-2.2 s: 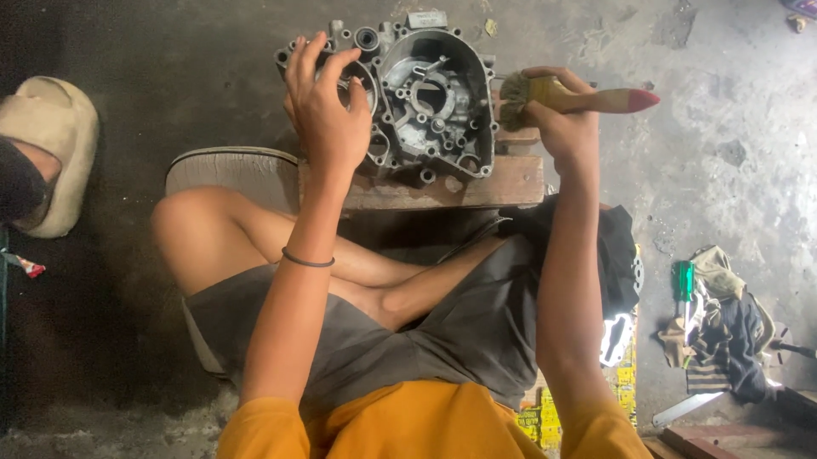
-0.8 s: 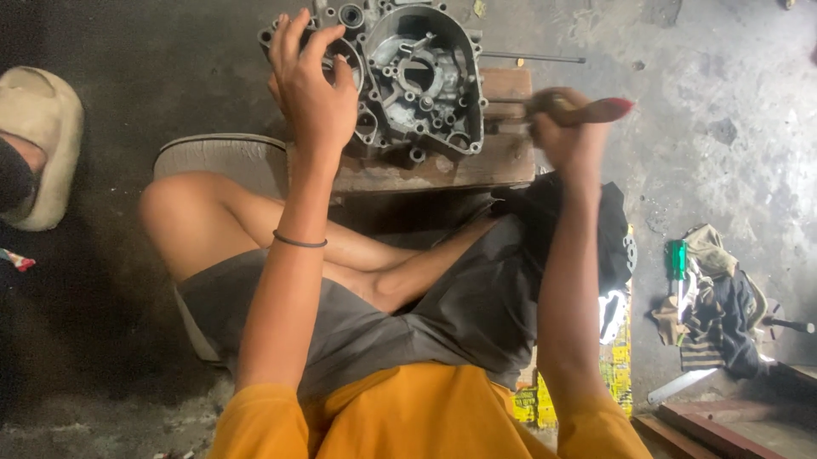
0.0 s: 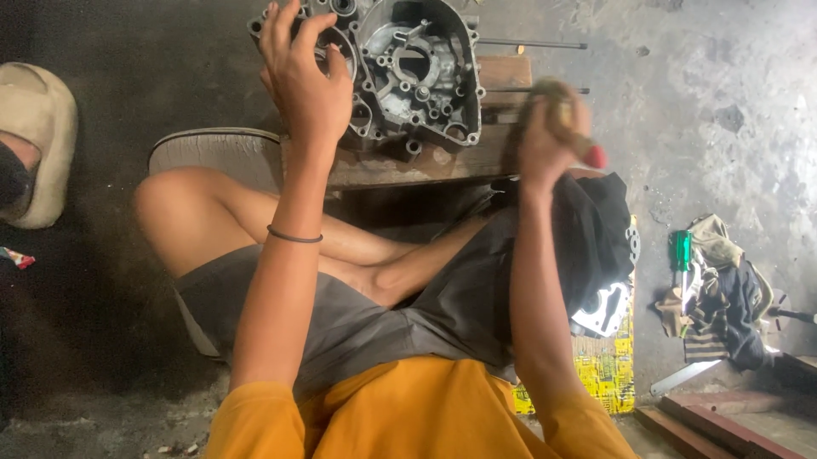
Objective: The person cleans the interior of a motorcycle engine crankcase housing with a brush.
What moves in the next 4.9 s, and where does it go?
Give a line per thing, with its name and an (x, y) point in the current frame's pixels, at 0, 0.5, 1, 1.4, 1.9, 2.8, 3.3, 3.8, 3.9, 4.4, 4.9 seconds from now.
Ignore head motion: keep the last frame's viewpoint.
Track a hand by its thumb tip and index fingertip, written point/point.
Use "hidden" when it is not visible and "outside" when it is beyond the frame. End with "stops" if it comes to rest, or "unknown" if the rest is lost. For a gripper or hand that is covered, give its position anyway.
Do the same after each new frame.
wooden paintbrush with red tip: (567, 125) (568, 122) (582, 88) (463, 32) (472, 33) (445, 49) (424, 24) (406, 23) (408, 21) (474, 13) (477, 29)
left hand: (327, 48)/(336, 24) (328, 48)/(337, 23) (316, 48)/(321, 20) (318, 50)/(324, 23) (322, 51)/(332, 32) (320, 54)/(331, 39) stops
right hand: (544, 96)/(546, 83) (537, 94)/(544, 79) (531, 73)/(547, 56) (454, 32)/(452, 20) (455, 36)/(451, 37) (411, 69)/(408, 54) (409, 14)/(414, 9) outside outside (466, 12)/(468, 13) (458, 27)/(461, 18)

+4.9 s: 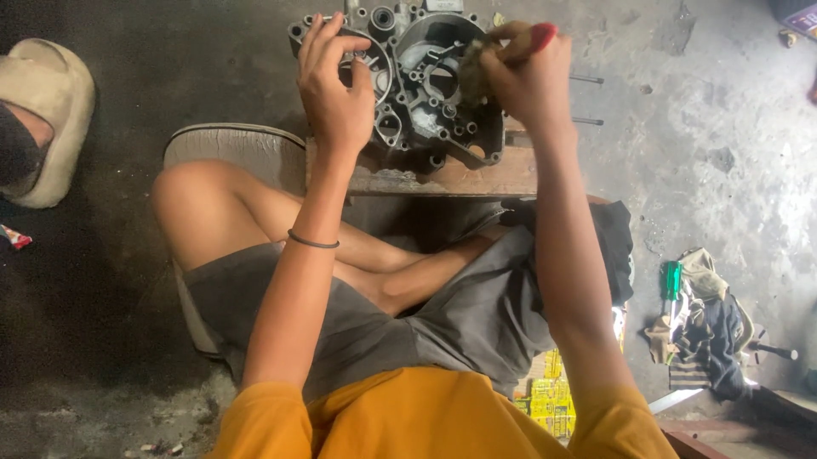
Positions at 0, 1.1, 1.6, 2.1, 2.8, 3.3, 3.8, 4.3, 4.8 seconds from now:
wooden paintbrush with red tip: (504, 55) (473, 82) (482, 95) (437, 166) (439, 179) (424, 181) (310, 105) (295, 80) (332, 68)
left hand: (352, 60)/(367, 52) (326, 68)/(341, 44) (326, 68)/(340, 49) (328, 62)/(339, 48) (336, 65)/(341, 52) (425, 205)/(422, 157) (353, 113)/(343, 97) (309, 94)/(299, 65) (347, 78)/(344, 61)
right hand: (486, 52)/(489, 43) (443, 99)/(437, 74) (458, 111)/(442, 85) (422, 155)/(424, 133) (426, 171)/(428, 156) (410, 208)/(415, 162) (514, 105)/(528, 84) (504, 101)/(505, 97) (503, 101)/(505, 98)

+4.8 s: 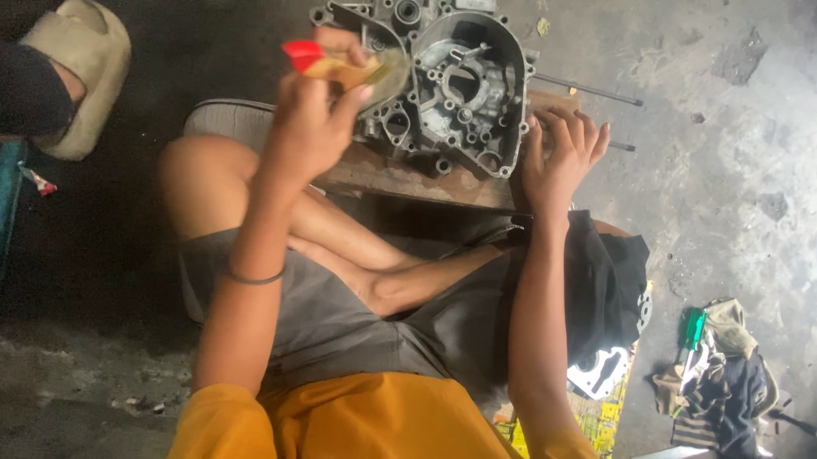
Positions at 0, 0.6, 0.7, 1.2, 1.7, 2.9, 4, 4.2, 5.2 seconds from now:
wooden paintbrush with red tip: (347, 70) (310, 67) (314, 54) (338, 45) (297, 44) (319, 200) (293, 118) (289, 116) (275, 73)
grey metal engine crankcase: (426, 82) (422, 81) (424, 81) (440, 86) (446, 90) (436, 94) (432, 84) (433, 85) (481, 83)
left hand: (363, 82)/(360, 65) (342, 86)/(332, 76) (345, 68)/(333, 59) (363, 66)/(359, 52) (330, 57)/(330, 45) (347, 208)/(351, 186) (306, 116)/(320, 118) (305, 111)/(318, 114) (299, 79)/(317, 68)
right hand: (533, 121)/(537, 117) (532, 121)/(534, 120) (531, 121)/(534, 120) (532, 125)/(536, 124) (532, 127)/(537, 128) (530, 125)/(533, 128) (479, 193)/(529, 113) (488, 180)/(539, 104) (560, 131)/(578, 116)

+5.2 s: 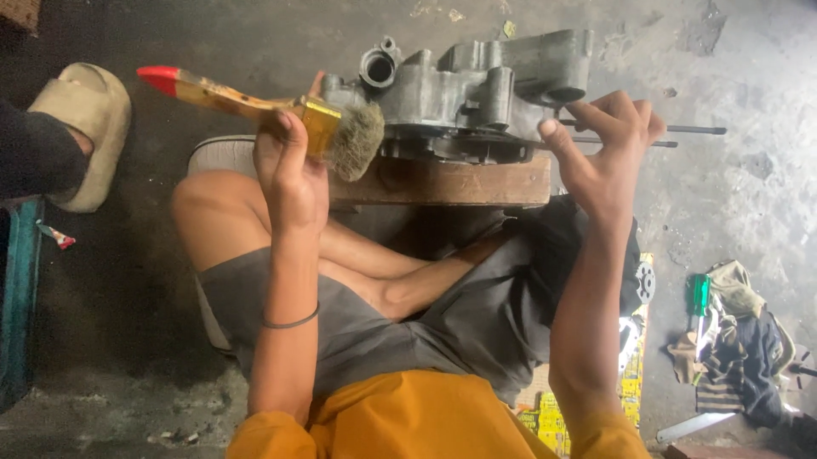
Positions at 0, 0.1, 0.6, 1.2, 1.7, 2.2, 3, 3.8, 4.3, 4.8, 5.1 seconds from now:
wooden paintbrush with red tip: (268, 112) (269, 109) (278, 76) (387, 32) (431, 21) (398, 13) (414, 19) outside outside outside outside
grey metal engine crankcase: (460, 97) (458, 96) (469, 83) (472, 81) (477, 83) (474, 82) (473, 84) (474, 87) (481, 89) stops
left hand: (291, 115)/(306, 102) (289, 110)/(303, 99) (301, 80)/(305, 87) outside/(350, 23) outside outside/(377, 4) (418, 8)/(403, 4) unknown
right hand: (542, 129)/(558, 111) (531, 134)/(556, 108) (505, 123)/(555, 88) (527, 119)/(567, 86) (532, 116)/(571, 83) (529, 112)/(572, 80) (523, 109)/(568, 82) (530, 111)/(567, 76) (535, 112)/(571, 78) (540, 121)/(572, 89) (538, 120)/(573, 86)

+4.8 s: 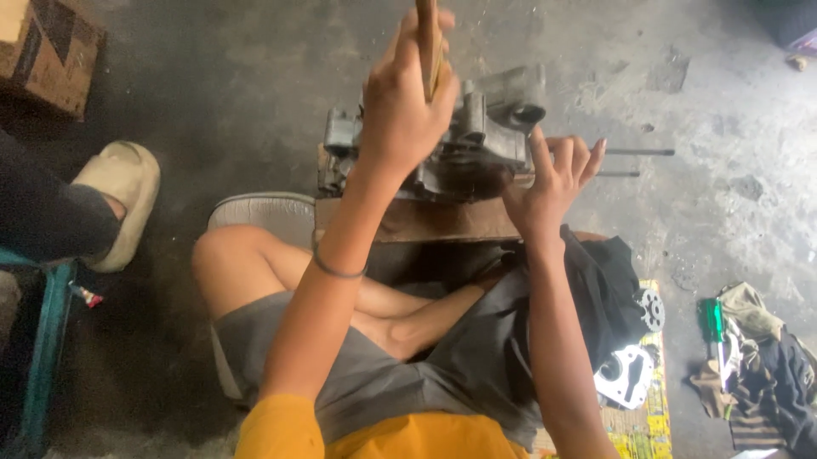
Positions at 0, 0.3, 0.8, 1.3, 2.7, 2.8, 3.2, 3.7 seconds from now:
wooden paintbrush with red tip: (429, 48) (443, 66) (403, 72) (369, 59) (284, 92) (271, 97) (304, 93) (305, 91)
grey metal engine crankcase: (447, 138) (446, 139) (441, 137) (435, 141) (430, 140) stops
left hand: (446, 71)/(449, 32) (450, 74)/(455, 51) (417, 79)/(417, 53) (391, 64)/(370, 43) (307, 98)/(298, 73) (298, 104)/(289, 77) (326, 97)/(314, 70) (324, 96)/(314, 70)
right hand: (505, 162)/(529, 133) (503, 161)/(529, 131) (501, 159)/(526, 128) (501, 165)/(525, 131) (538, 169)/(528, 125) (542, 159)/(524, 118) (532, 171)/(531, 158) (590, 124)/(600, 128)

